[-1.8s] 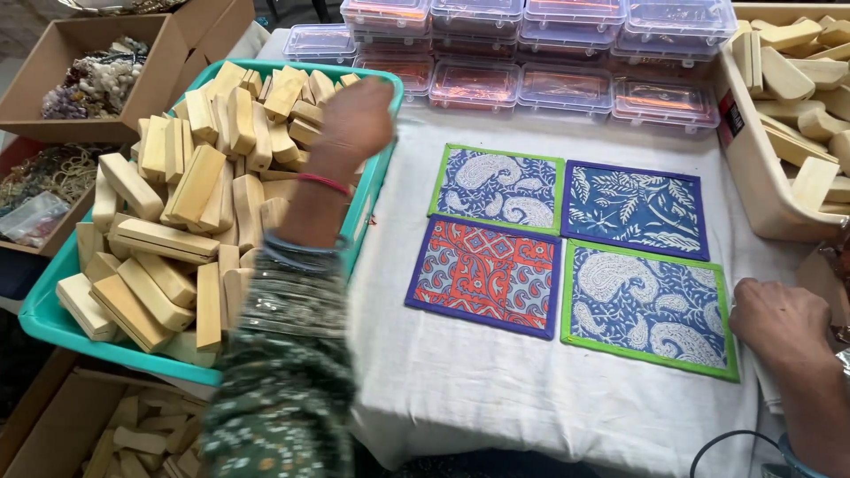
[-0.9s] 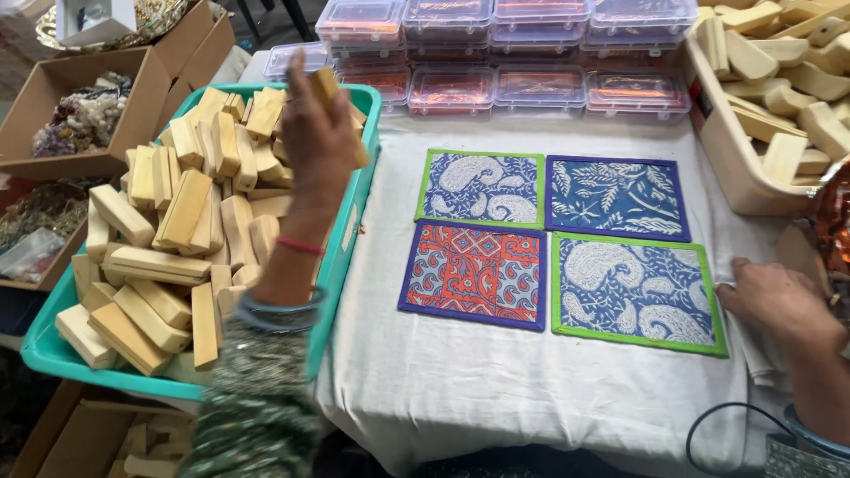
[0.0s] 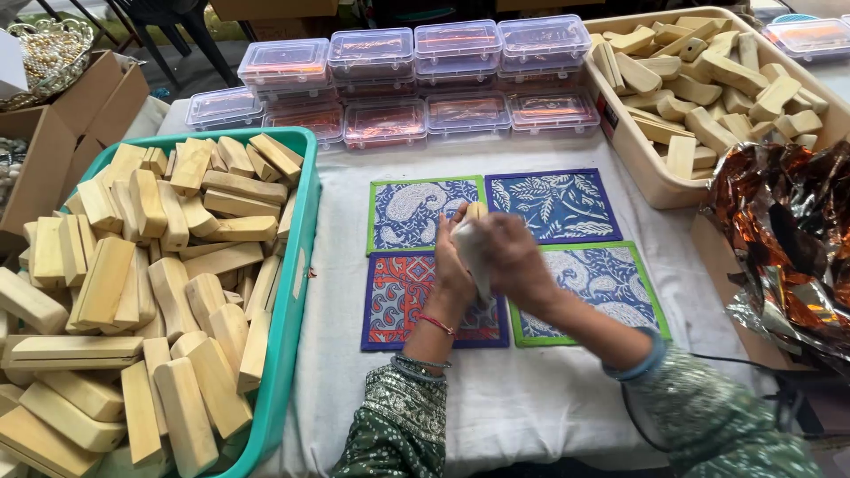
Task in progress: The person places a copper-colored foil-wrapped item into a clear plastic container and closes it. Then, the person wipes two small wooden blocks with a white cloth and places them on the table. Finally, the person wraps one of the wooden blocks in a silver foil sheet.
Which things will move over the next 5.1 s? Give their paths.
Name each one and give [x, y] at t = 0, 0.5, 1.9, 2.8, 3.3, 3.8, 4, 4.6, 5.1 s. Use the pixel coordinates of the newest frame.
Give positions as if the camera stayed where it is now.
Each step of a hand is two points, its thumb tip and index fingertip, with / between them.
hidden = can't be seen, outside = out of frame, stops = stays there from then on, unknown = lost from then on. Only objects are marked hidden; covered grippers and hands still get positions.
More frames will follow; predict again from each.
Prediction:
grooved wooden block: [475, 216] [458, 244] [464, 233] [491, 250] [445, 231] [454, 235] [446, 231] [451, 230] [471, 246]
white wiping cloth: [473, 255] [471, 253] [479, 254] [498, 212] [453, 259] [455, 239] [455, 259] [453, 259] [486, 225]
left hand: [440, 216]/[469, 203] [433, 217]/[475, 207] [454, 223]/[467, 208] [469, 228]/[497, 228] [409, 218]/[445, 201] [429, 219]/[459, 217] [429, 222]/[451, 218] [420, 217]/[462, 217] [471, 226]/[484, 235]
right hand: [483, 251]/[477, 226] [471, 228]/[469, 212] [474, 252]/[477, 237] [504, 220]/[500, 206] [462, 287]/[447, 272] [470, 266]/[452, 253] [467, 293]/[447, 278] [462, 283]/[452, 282] [491, 225]/[481, 219]

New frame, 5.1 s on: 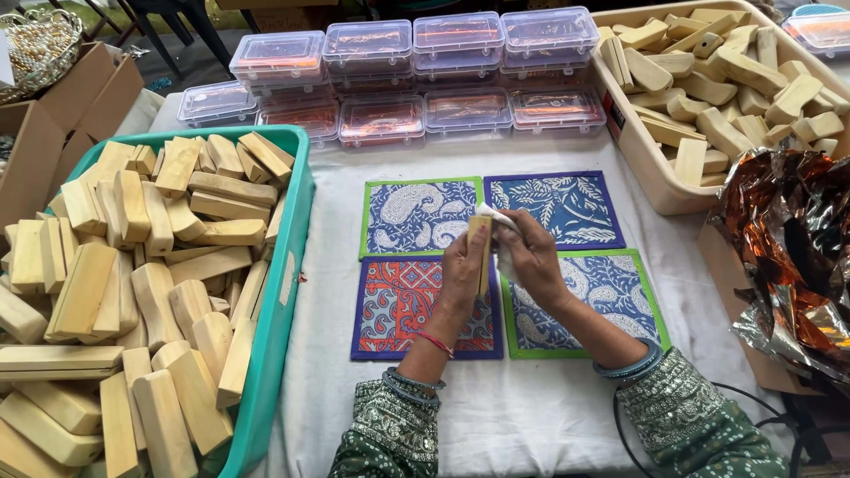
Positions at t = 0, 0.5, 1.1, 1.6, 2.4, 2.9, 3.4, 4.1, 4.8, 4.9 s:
grooved wooden block: [481, 250] [440, 242] [512, 220] [498, 221] [496, 220] [507, 217] [480, 228] [479, 242] [456, 227] [458, 229]
white wiping cloth: [498, 228] [466, 250] [546, 188] [502, 200] [530, 176] [489, 203] [521, 208] [495, 215] [483, 224] [475, 229]
left hand: [481, 229]/[495, 238] [412, 220]/[423, 219] [494, 237]/[504, 225] [474, 228]/[491, 236] [469, 225]/[493, 238] [506, 241]/[504, 228] [493, 234]/[471, 225] [502, 240]/[486, 205] [469, 227]/[482, 220] [445, 226]/[475, 219]
right hand: [503, 229]/[492, 222] [468, 271]/[461, 245] [549, 198]/[546, 183] [507, 234]/[493, 211] [527, 214]/[510, 199] [504, 228]/[504, 212] [531, 209]/[529, 214] [506, 232]/[498, 213] [491, 251]/[478, 228] [482, 258]/[469, 239]

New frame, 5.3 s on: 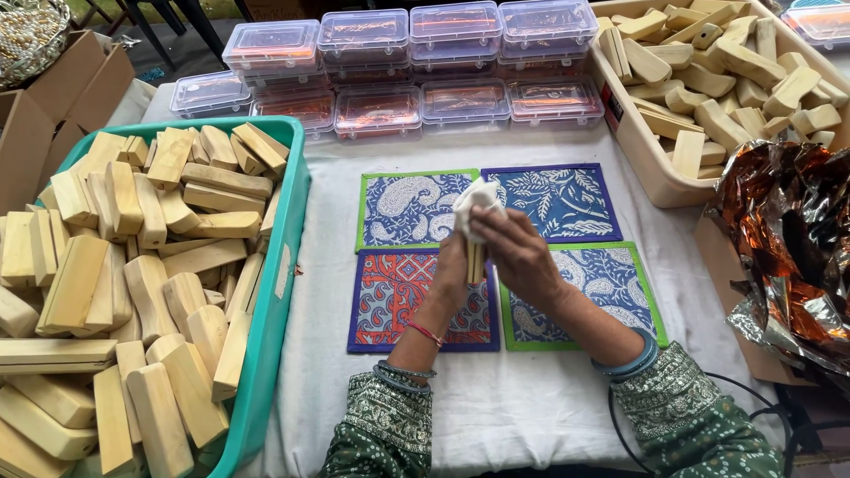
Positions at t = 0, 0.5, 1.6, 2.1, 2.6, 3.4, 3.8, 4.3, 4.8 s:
grooved wooden block: [474, 252] [456, 229] [481, 250] [442, 227] [495, 217] [486, 222] [476, 231] stops
white wiping cloth: [477, 207] [457, 260] [487, 215] [458, 241] [523, 189] [519, 190] [499, 205] stops
left hand: [456, 221]/[486, 235] [434, 214]/[455, 220] [471, 221]/[487, 220] [423, 214]/[427, 211] [500, 237]/[490, 211] [495, 236]/[480, 209] [488, 234]/[478, 206] stops
right hand: [483, 242]/[471, 225] [479, 286]/[468, 291] [492, 232]/[486, 212] [459, 282]/[452, 247] [526, 203]/[526, 186] [518, 219]/[504, 209] [506, 235]/[485, 229] [496, 245]/[481, 237] [498, 240]/[484, 233]

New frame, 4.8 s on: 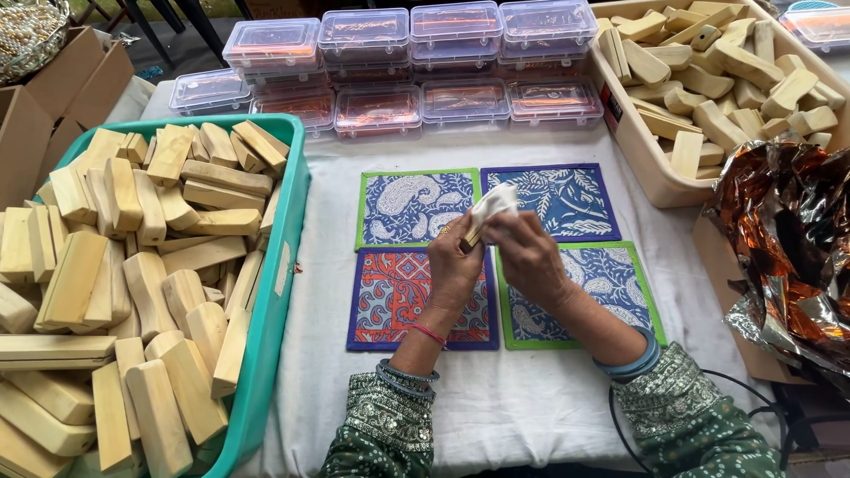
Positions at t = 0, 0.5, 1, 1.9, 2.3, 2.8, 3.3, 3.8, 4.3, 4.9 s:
grooved wooden block: [477, 231] [495, 224] [494, 223] [477, 205] [385, 220] [377, 241] stops
rounded wooden block: [226, 222] [226, 222] [226, 222] [226, 222] [226, 222] [226, 222] [226, 222] [224, 195] [292, 128] [471, 225]
white wiping cloth: [495, 204] [544, 182] [525, 199] [488, 237] [534, 197] [578, 191] [566, 201] [562, 203] [562, 203] [497, 225]
left hand: [487, 233]/[479, 208] [498, 241]/[489, 218] [470, 223]/[488, 236] [470, 218]/[474, 214] [388, 229]/[375, 230] [394, 253]/[371, 240] [203, 280]/[186, 260] [240, 225]/[245, 214] [291, 116]/[269, 111] [458, 200]/[464, 200]
right hand: [498, 238]/[484, 230] [543, 204]/[533, 192] [524, 211]/[521, 196] [497, 257]/[486, 262] [547, 209]/[537, 207] [595, 196]/[584, 194] [571, 210]/[563, 208] [564, 213]/[559, 211] [563, 214]/[566, 197] [505, 241]/[499, 225]

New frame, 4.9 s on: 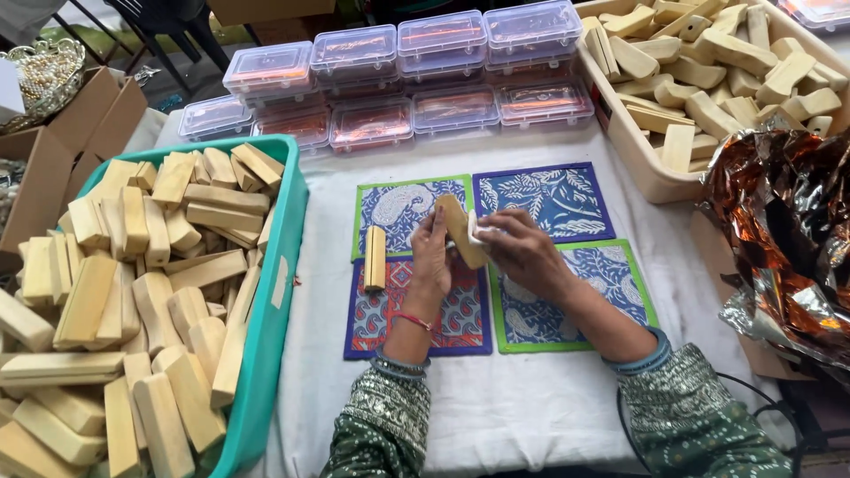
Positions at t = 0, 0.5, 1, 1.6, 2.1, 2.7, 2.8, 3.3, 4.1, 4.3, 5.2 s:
rounded wooden block: [460, 231] [462, 227] [474, 251] [478, 258] [498, 237] [488, 215] [492, 217] [474, 213] [472, 218] [458, 220] [467, 237]
white wiping cloth: [478, 231] [464, 244] [479, 204] [485, 227] [525, 224] [512, 203] [526, 208] [454, 244] [450, 250] [453, 249] [467, 219]
left hand: [445, 208]/[451, 207] [437, 215]/[467, 208] [435, 212]/[484, 225] [450, 219]/[495, 215] [470, 227]/[501, 223] [479, 230]/[478, 205] [497, 242]/[479, 204] [424, 217]/[463, 198] [412, 224]/[457, 205] [431, 226]/[446, 209] [457, 228]/[464, 208]
right hand: [488, 246]/[480, 231] [467, 276]/[454, 266] [480, 242]/[468, 227] [479, 234]/[474, 203] [522, 204]/[516, 196] [509, 219]/[499, 203] [524, 205]/[517, 189] [470, 260]/[446, 245] [465, 275]/[444, 258] [462, 275]/[444, 259] [480, 240]/[464, 223]

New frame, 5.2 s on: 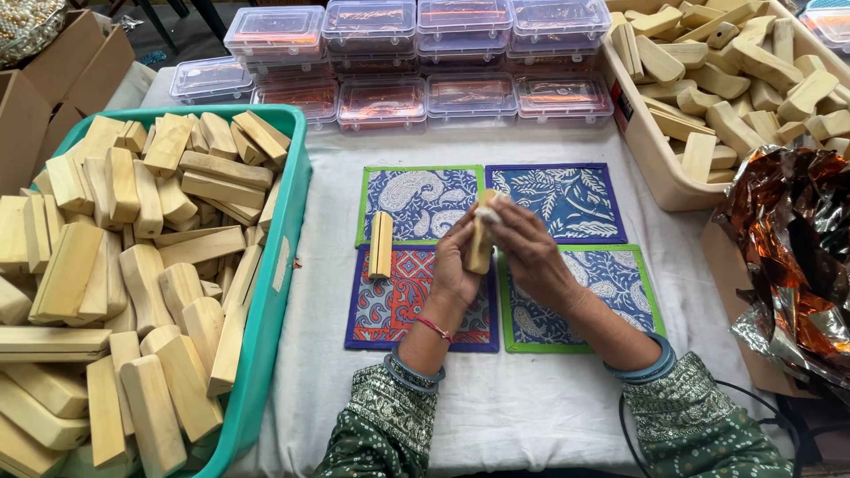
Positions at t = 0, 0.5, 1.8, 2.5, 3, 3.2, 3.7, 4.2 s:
rounded wooden block: [481, 235] [475, 224] [476, 221] [499, 252] [497, 226] [517, 230] [480, 211] [489, 204]
white wiping cloth: [487, 216] [488, 239] [463, 254] [525, 232] [520, 227] [502, 213] [504, 242] [528, 215]
left hand: [472, 225]/[480, 205] [462, 227]/[464, 200] [419, 208]/[467, 195] [470, 214]/[505, 217] [503, 233]/[491, 204] [514, 244]/[479, 191] [467, 214]/[445, 190] [488, 220]/[491, 203]
right hand: [499, 240]/[485, 221] [500, 257]/[485, 251] [480, 275]/[452, 261] [523, 213]/[522, 203] [523, 213]/[519, 203] [507, 228]/[496, 210] [499, 235]/[503, 206] [534, 212]/[527, 200]

